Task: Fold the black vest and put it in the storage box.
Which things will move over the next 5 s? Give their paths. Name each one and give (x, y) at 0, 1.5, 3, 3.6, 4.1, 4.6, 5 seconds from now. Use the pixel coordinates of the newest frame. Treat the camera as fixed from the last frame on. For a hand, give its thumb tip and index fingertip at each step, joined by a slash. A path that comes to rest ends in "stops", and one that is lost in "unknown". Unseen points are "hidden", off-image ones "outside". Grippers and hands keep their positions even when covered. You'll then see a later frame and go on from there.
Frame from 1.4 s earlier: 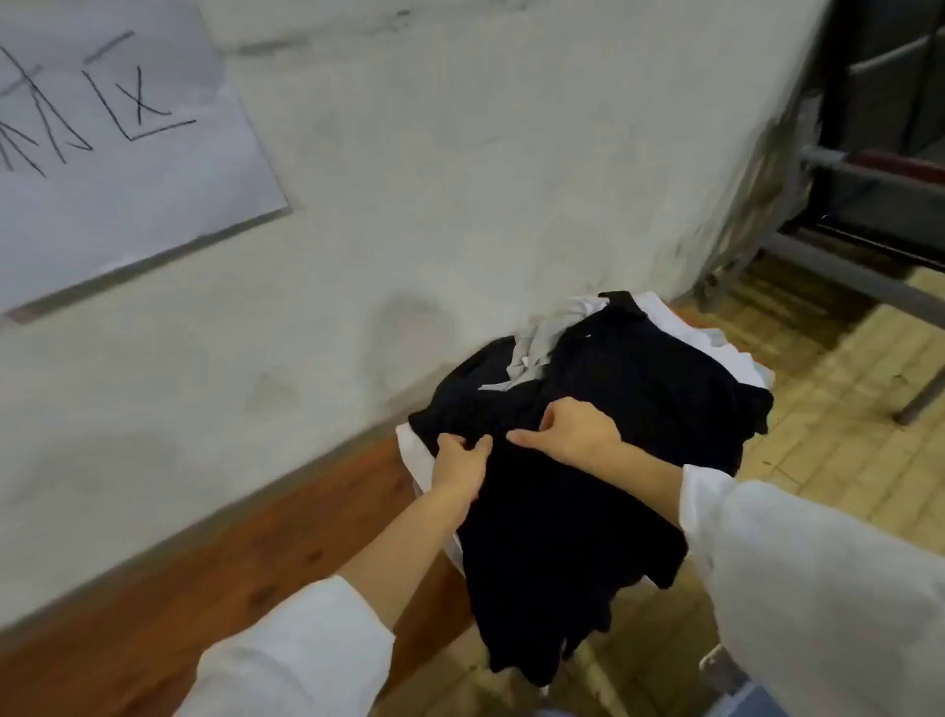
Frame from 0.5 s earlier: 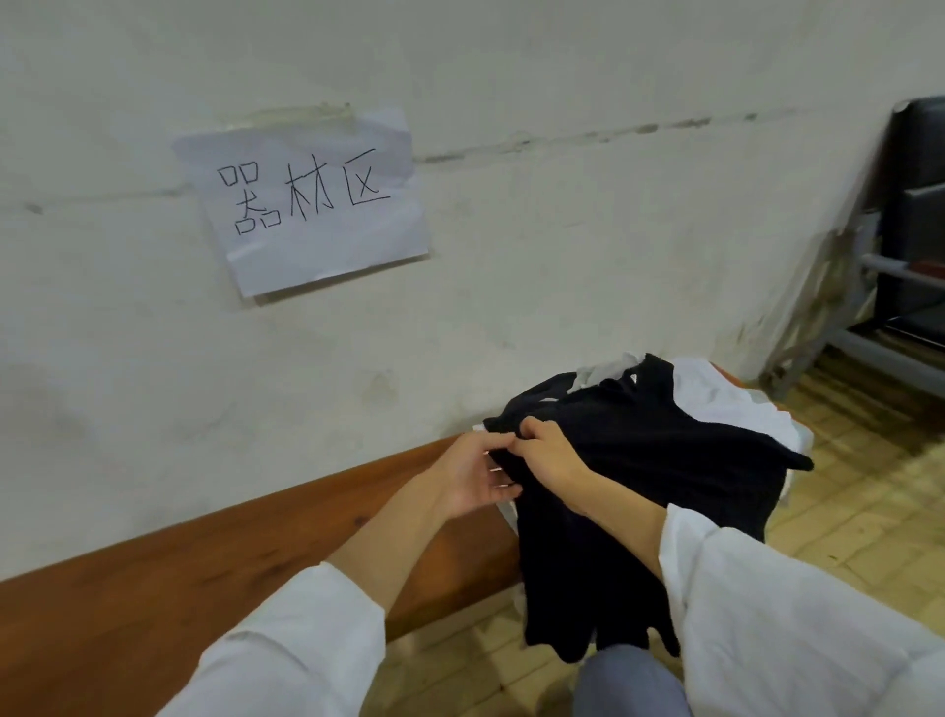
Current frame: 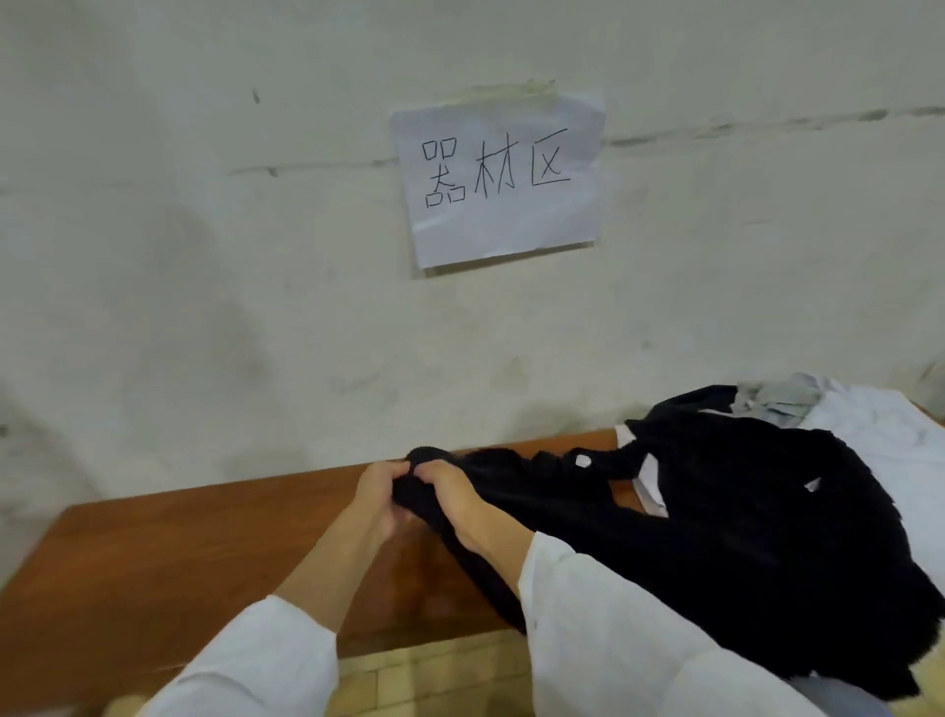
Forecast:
black vest: (569, 517) (455, 557) (471, 567) (471, 561) (471, 562) (472, 564) (475, 606)
left hand: (411, 470)/(427, 471) (421, 493)/(414, 475) (421, 529)/(386, 493) (364, 698)/(368, 714) unknown
right hand: (418, 473)/(401, 479) (475, 529)/(468, 495) (523, 499)/(537, 460) (574, 658)/(581, 663) unknown

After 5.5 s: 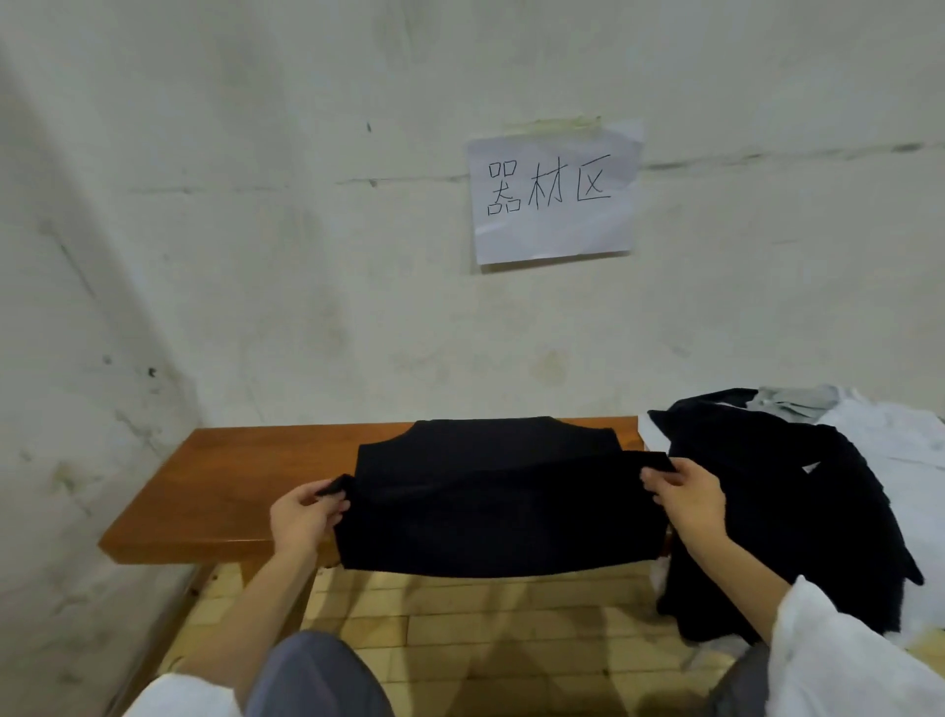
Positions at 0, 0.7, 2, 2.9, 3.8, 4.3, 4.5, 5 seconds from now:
black vest: (499, 503) (493, 481) (490, 486) (495, 493) (489, 484) (493, 494) (492, 486) (484, 460)
left hand: (339, 499)/(337, 487) (326, 431)/(334, 436) (351, 532)/(341, 541) (358, 539)/(370, 547) (338, 502)/(336, 509) (304, 499)/(314, 503) (316, 474)/(318, 479) (412, 399)/(410, 402)
right hand: (647, 473)/(647, 468) (654, 426)/(657, 425) (566, 509)/(560, 520) (628, 524)/(624, 531) (678, 491)/(660, 491) (718, 482)/(703, 478) (696, 466)/(680, 465) (559, 405)/(567, 406)

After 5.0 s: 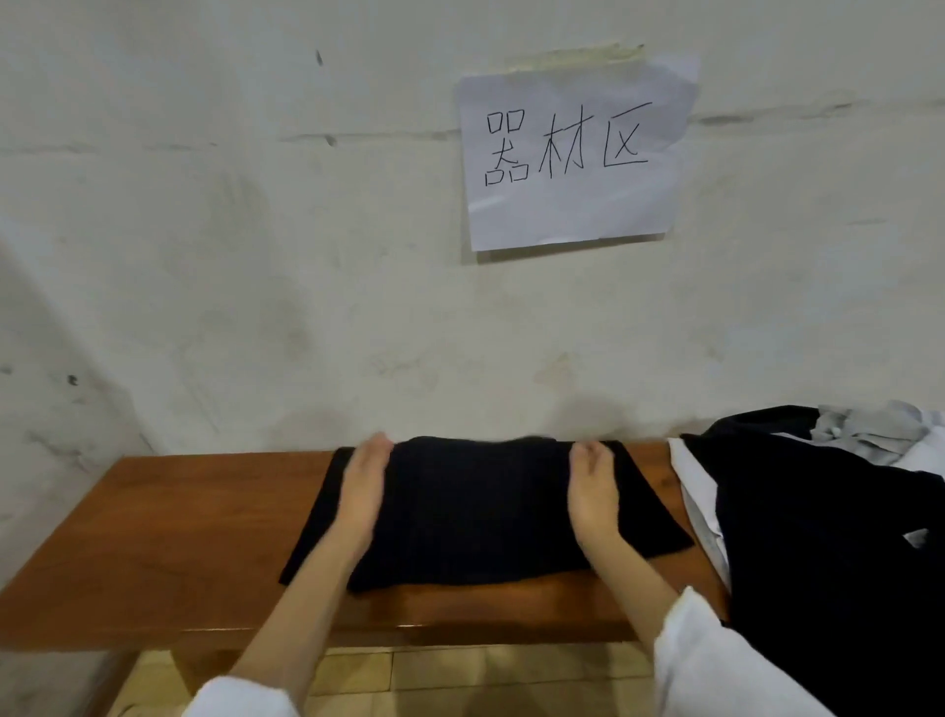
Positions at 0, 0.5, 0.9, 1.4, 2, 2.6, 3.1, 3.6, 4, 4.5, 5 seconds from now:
black vest: (480, 514) (487, 541) (494, 555) (514, 561) (524, 583) (526, 593) (530, 511) (524, 523) (530, 546) stops
left hand: (385, 436)/(385, 434) (440, 563)/(413, 514) (456, 549)/(445, 514) (464, 566)/(462, 567) (502, 628)/(480, 532) (484, 608)/(471, 576) (440, 433)/(455, 441) (444, 569)/(486, 529) (446, 573)/(465, 590) (446, 470)/(454, 458) (457, 475)/(450, 454)
right hand: (579, 443)/(586, 438) (542, 547)/(555, 499) (516, 544)/(559, 506) (527, 579)/(528, 501) (559, 637)/(564, 534) (580, 612)/(570, 574) (611, 432)/(590, 438) (611, 580)/(577, 543) (615, 549)/(589, 557) (571, 454)/(579, 450) (571, 458)/(582, 437)

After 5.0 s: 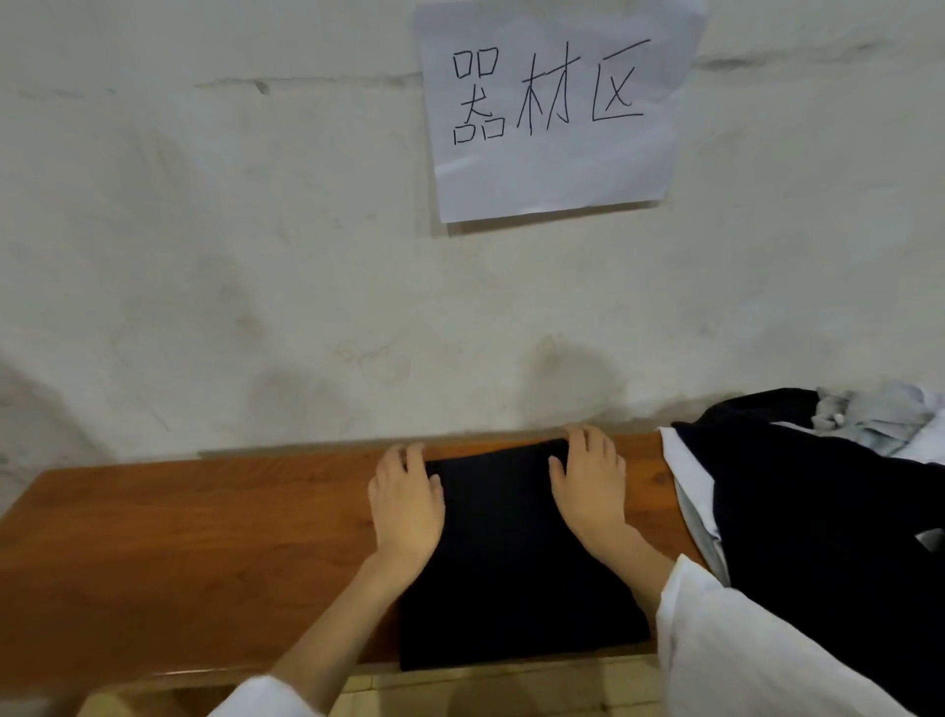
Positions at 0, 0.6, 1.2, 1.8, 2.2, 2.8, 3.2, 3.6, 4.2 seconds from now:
black vest: (509, 559) (499, 555) (504, 534) outside outside outside outside outside outside
left hand: (431, 478)/(422, 455) (440, 541)/(411, 514) (437, 551)/(416, 525) (937, 705)/outside outside outside outside outside outside
right hand: (556, 456)/(567, 431) (547, 550)/(553, 500) (591, 556)/(621, 548) outside outside outside outside outside outside

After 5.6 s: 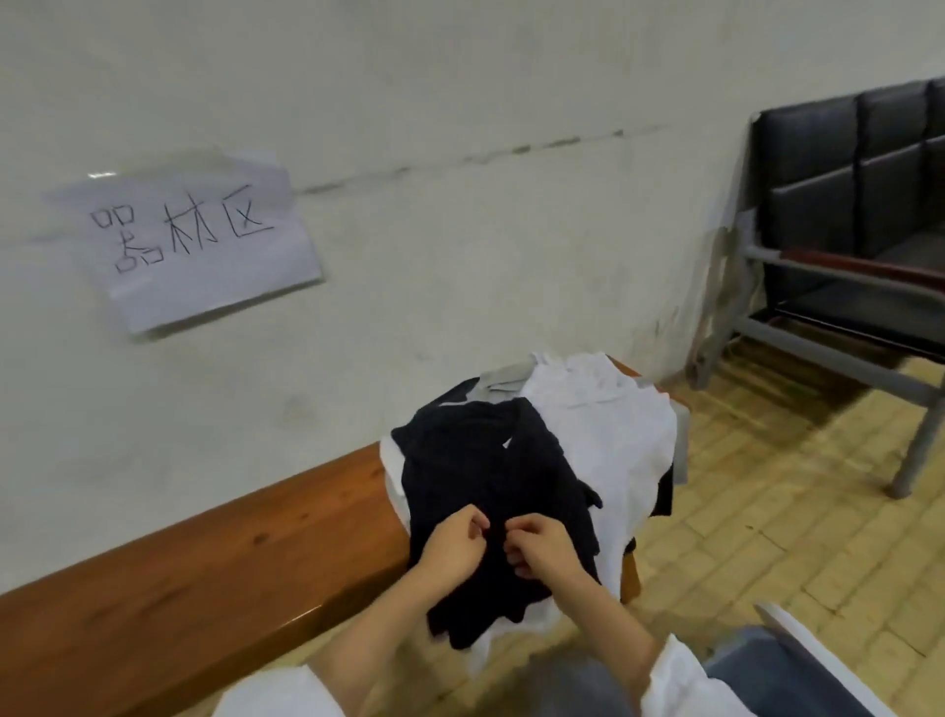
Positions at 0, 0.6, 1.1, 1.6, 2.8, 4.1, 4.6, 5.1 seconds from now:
black vest: (490, 495) (480, 488) (459, 515) (252, 564) (208, 540) (120, 589) (193, 585) (169, 609)
left hand: (477, 531)/(489, 524) (443, 454)/(430, 445) (388, 466)/(396, 464) (226, 532)/(226, 540) (108, 490)/(113, 475) (30, 451)/(15, 440) (36, 449)/(79, 455) (7, 474)/outside
right hand: (516, 538)/(503, 530) (509, 461)/(526, 434) (446, 433)/(422, 433) (156, 432)/(109, 446) (296, 383)/(302, 381) (145, 402)/(166, 423) (269, 423)/(297, 428) (265, 465)/(278, 465)

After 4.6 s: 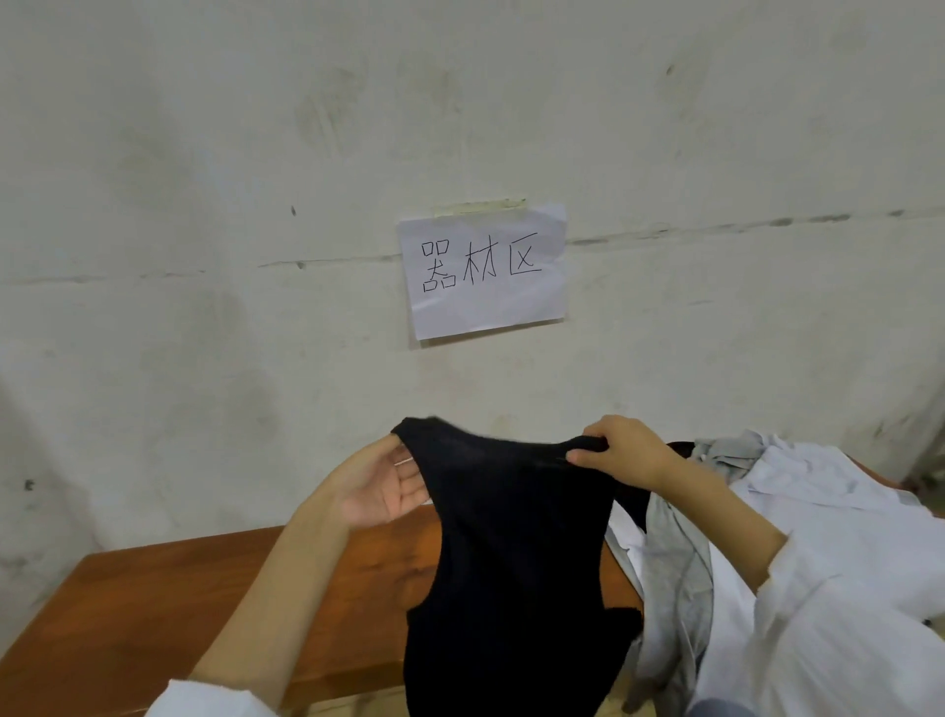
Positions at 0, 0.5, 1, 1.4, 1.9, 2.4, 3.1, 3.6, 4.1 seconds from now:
black vest: (517, 584) (496, 599) (470, 557) (469, 587) (451, 581) (452, 588) (445, 594) (454, 613) (440, 611)
left hand: (419, 432)/(442, 445) (384, 444)/(386, 454) (410, 414)/(392, 400) (421, 558)/(379, 544) (382, 537)/(341, 517) (345, 569)/(330, 550) (346, 564)/(331, 541) (379, 587)/(355, 563) (381, 615)/(353, 583)
right hand: (569, 453)/(597, 465) (564, 491)/(570, 493) (504, 374)/(516, 358) (501, 556)/(543, 526) (510, 505)/(530, 511) (521, 525)/(549, 501) (513, 567)/(524, 527) (585, 572)/(585, 569) (571, 606)/(559, 581)

